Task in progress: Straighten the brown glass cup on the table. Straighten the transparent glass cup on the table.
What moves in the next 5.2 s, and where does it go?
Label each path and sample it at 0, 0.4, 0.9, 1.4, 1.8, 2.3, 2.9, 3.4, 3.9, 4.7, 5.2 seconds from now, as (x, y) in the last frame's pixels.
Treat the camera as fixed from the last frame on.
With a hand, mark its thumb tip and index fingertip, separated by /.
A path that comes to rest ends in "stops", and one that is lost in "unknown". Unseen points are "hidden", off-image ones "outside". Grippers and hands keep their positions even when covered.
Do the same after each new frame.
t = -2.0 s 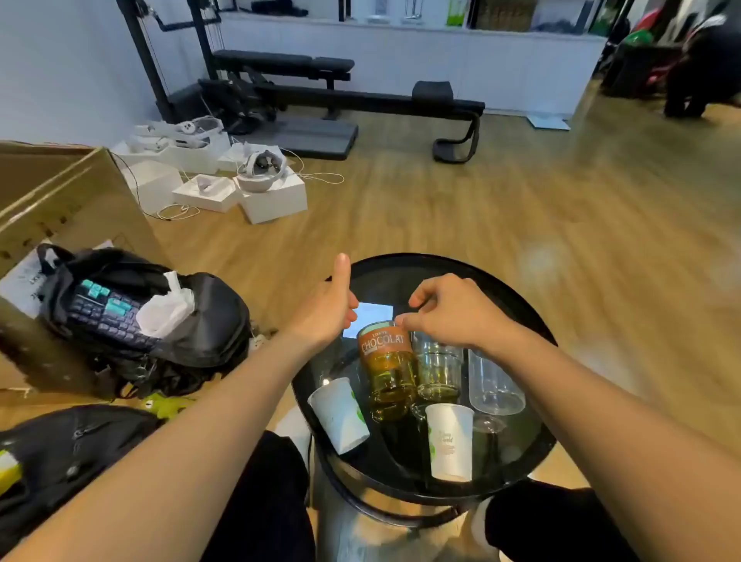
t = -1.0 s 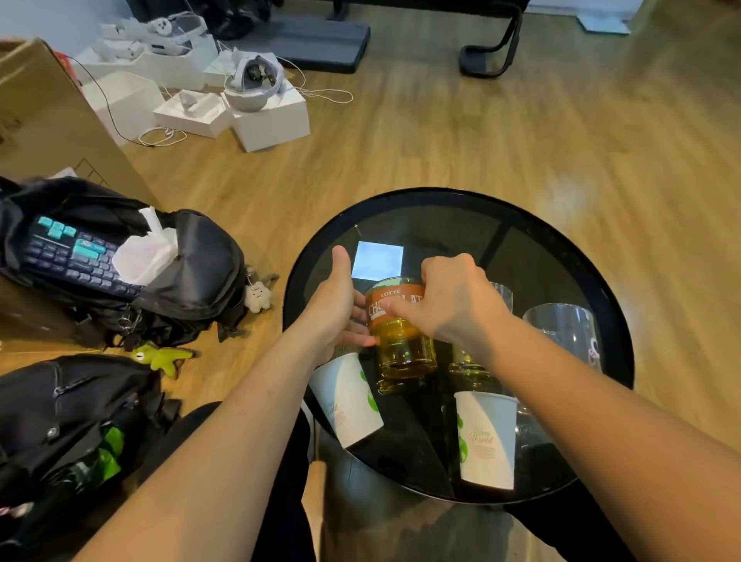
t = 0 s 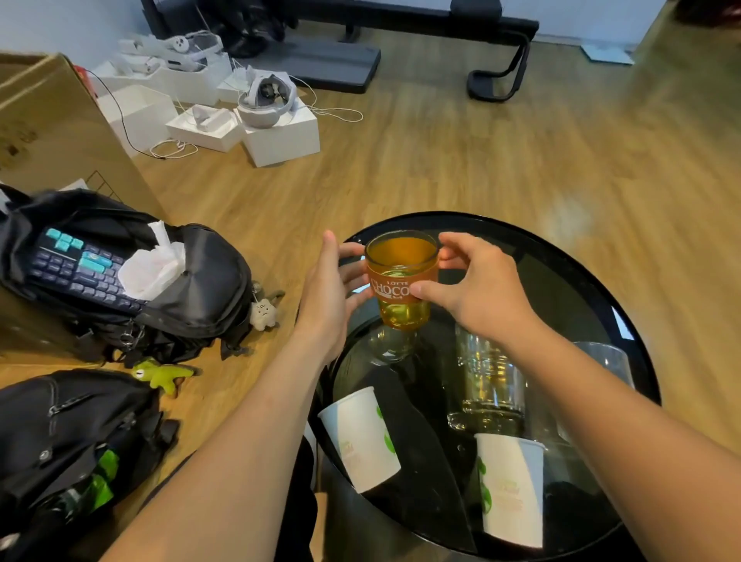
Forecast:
clear glass cup with cartoon face: (602, 371) (602, 371) (602, 371) (602, 371) (602, 371) (602, 371) (596, 370) (607, 366) (610, 317) (599, 318) (588, 321)
left hand: (330, 235)/(369, 253) (320, 235)/(362, 250) (317, 238)/(363, 255) (322, 242)/(361, 262) (347, 237)/(358, 231) (575, 328)/(572, 342) (650, 395)/(594, 373) (620, 342)/(577, 344) (594, 273)/(589, 296) (589, 270)/(581, 296) (485, 305)/(481, 321)
right hand: (407, 287)/(438, 233) (399, 298)/(423, 245) (395, 303)/(418, 243) (392, 304)/(413, 247) (420, 293)/(451, 225) (602, 340)/(628, 326) (599, 366)/(586, 384) (611, 352)/(602, 372) (585, 341)/(623, 293) (573, 342)/(623, 293) (540, 353)/(557, 333)

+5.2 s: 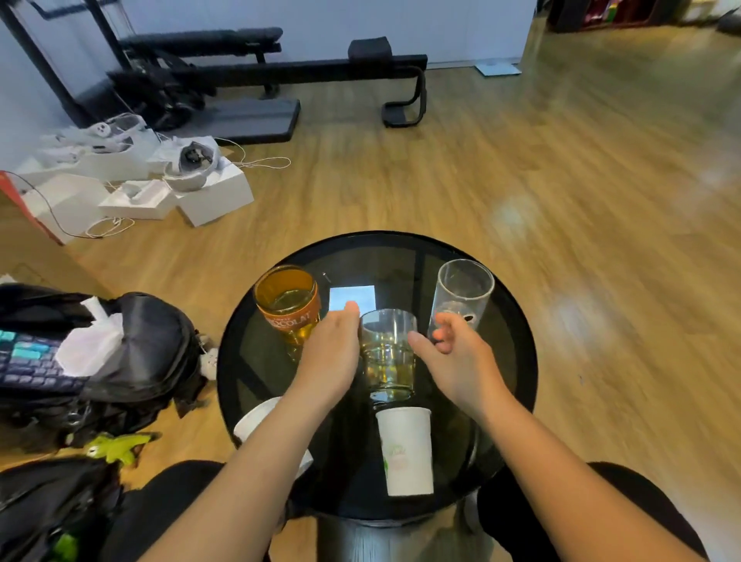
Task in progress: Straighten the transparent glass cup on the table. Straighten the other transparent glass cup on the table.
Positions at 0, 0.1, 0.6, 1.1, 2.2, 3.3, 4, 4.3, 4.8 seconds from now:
yellowish transparent faceted glass cup: (388, 352) (388, 352) (386, 351) (372, 311) (375, 309) (370, 303) stops
left hand: (350, 304)/(359, 319) (352, 324)/(368, 344) (352, 330)/(373, 342) (321, 298)/(351, 302) (334, 303)/(351, 298) (270, 319)/(291, 335) (295, 323)/(236, 291) (308, 321)/(251, 276) (330, 331)/(298, 292)
right hand: (408, 333)/(429, 314) (400, 340)/(425, 332) (389, 354)/(400, 352) (373, 346)/(387, 299) (376, 341)/(391, 294) (449, 295)/(452, 277) (464, 309)/(505, 266) (453, 319)/(495, 270) (461, 333)/(482, 308)

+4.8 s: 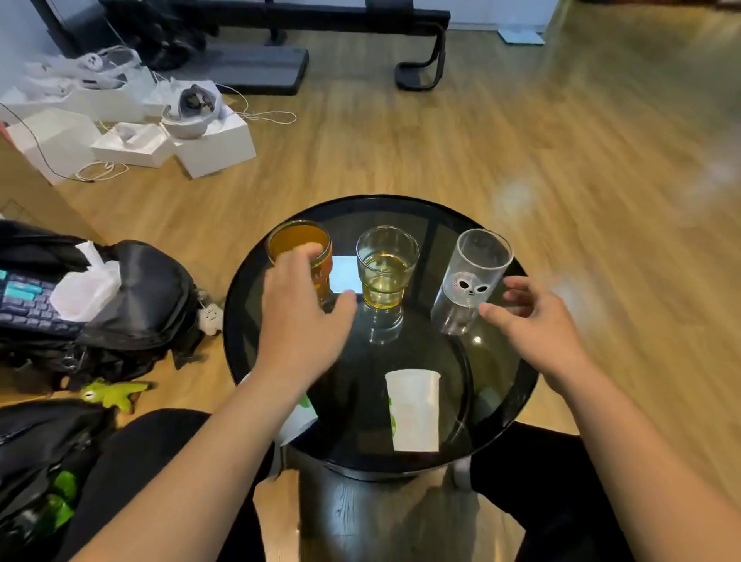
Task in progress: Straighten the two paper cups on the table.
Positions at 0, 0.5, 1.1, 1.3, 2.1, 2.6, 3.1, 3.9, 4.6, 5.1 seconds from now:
white paper cup with green print: (413, 409) (414, 416) (415, 410) (425, 363) (437, 317) stops
white paper cup with green print: (292, 417) (292, 417) (292, 417) (292, 417) (292, 417) (292, 417) (292, 417) (292, 374) (329, 328) (336, 340)
left hand: (350, 290)/(320, 247) (413, 397)/(396, 419) (409, 396)/(404, 408) (418, 371)/(402, 341) (410, 355)/(416, 314) (386, 337)/(389, 289) (274, 370)/(239, 342) (285, 370)/(257, 345) (311, 342)/(315, 319) (309, 351)/(317, 327)
right hand: (479, 303)/(501, 281) (422, 404)/(438, 412) (421, 403)/(432, 413) (433, 380)/(437, 353) (446, 339)/(449, 308) (485, 326)/(489, 299) (319, 365)/(332, 334) (309, 368)/(321, 345) (343, 350)/(349, 309) (350, 364)/(352, 322)

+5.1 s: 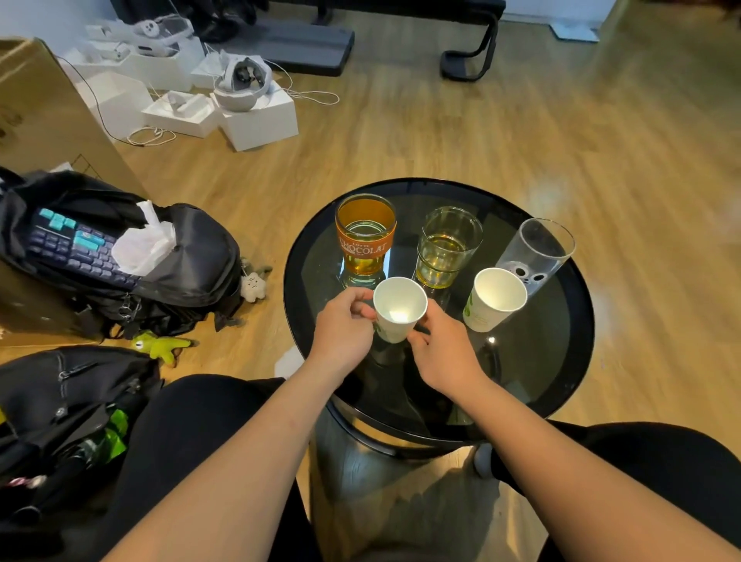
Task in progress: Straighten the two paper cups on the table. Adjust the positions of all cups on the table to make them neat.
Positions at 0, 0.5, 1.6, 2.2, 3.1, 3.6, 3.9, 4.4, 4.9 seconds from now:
brown glass cup with orange label: (365, 235) (365, 235) (367, 231) (375, 233) (382, 233) stops
clear glass cup with cartoon face: (535, 255) (535, 255) (535, 255) (535, 255) (535, 255) (535, 255) (542, 254) (516, 249) (508, 246)
yellowish transparent faceted glass cup: (446, 247) (446, 247) (440, 242) (430, 241) (436, 240) stops
left hand: (367, 318)/(377, 296) (342, 285)/(336, 250) (389, 245)/(349, 200) (396, 254)/(360, 207) (386, 210)/(347, 175) (512, 185)/(506, 210) (551, 193)/(527, 226) (546, 142)/(514, 188) (344, 208)/(350, 229)
right hand: (406, 334)/(409, 295) (448, 306)/(449, 260) (430, 261)/(449, 198) (421, 260)/(440, 197) (444, 221)/(475, 161) (543, 240)/(589, 220) (526, 266)/(549, 235) (504, 270)/(526, 232) (505, 261)/(524, 223)

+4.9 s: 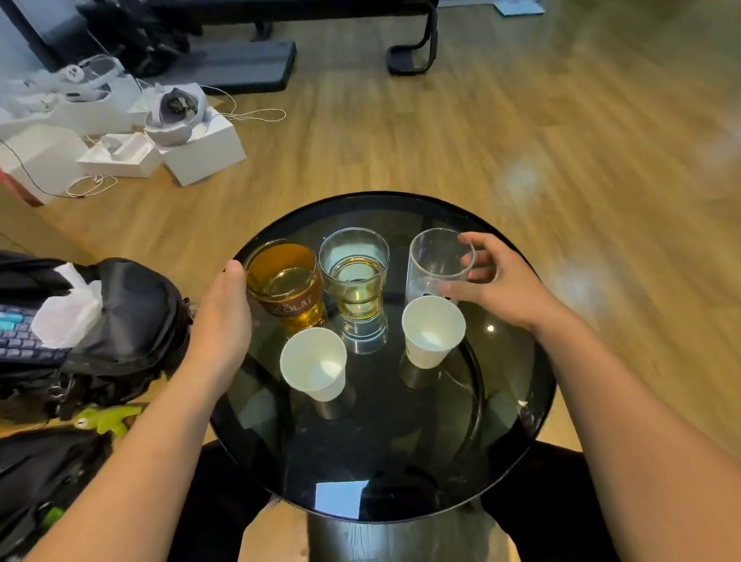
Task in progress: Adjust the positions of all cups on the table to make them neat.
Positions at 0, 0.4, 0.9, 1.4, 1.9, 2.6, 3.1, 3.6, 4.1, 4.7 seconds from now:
clear glass cup with cartoon face: (438, 268) (418, 269) stops
white paper cup with green print: (432, 331) (432, 331) (432, 331) (432, 331) (432, 331) (432, 331) (432, 331) (432, 331) (430, 333) (391, 324)
white paper cup with green print: (316, 364) (316, 364) (316, 364) (316, 364) (318, 355) (328, 324) stops
left hand: (229, 259)/(258, 275) (218, 261)/(255, 272) (227, 262)/(247, 268) (230, 316)/(237, 312) (326, 383)/(309, 338) (331, 346)/(314, 322) (333, 352)/(317, 337) (354, 413)/(341, 413) (426, 403)/(396, 359) (344, 352)/(298, 322)
right hand: (437, 286)/(454, 236) (428, 288)/(436, 239) (421, 288)/(432, 236) (416, 253)/(437, 202) (310, 385)/(335, 335) (322, 347)/(344, 315) (322, 351)/(349, 315) (411, 305)/(411, 297) (430, 358)/(444, 321) (385, 348)/(408, 306)

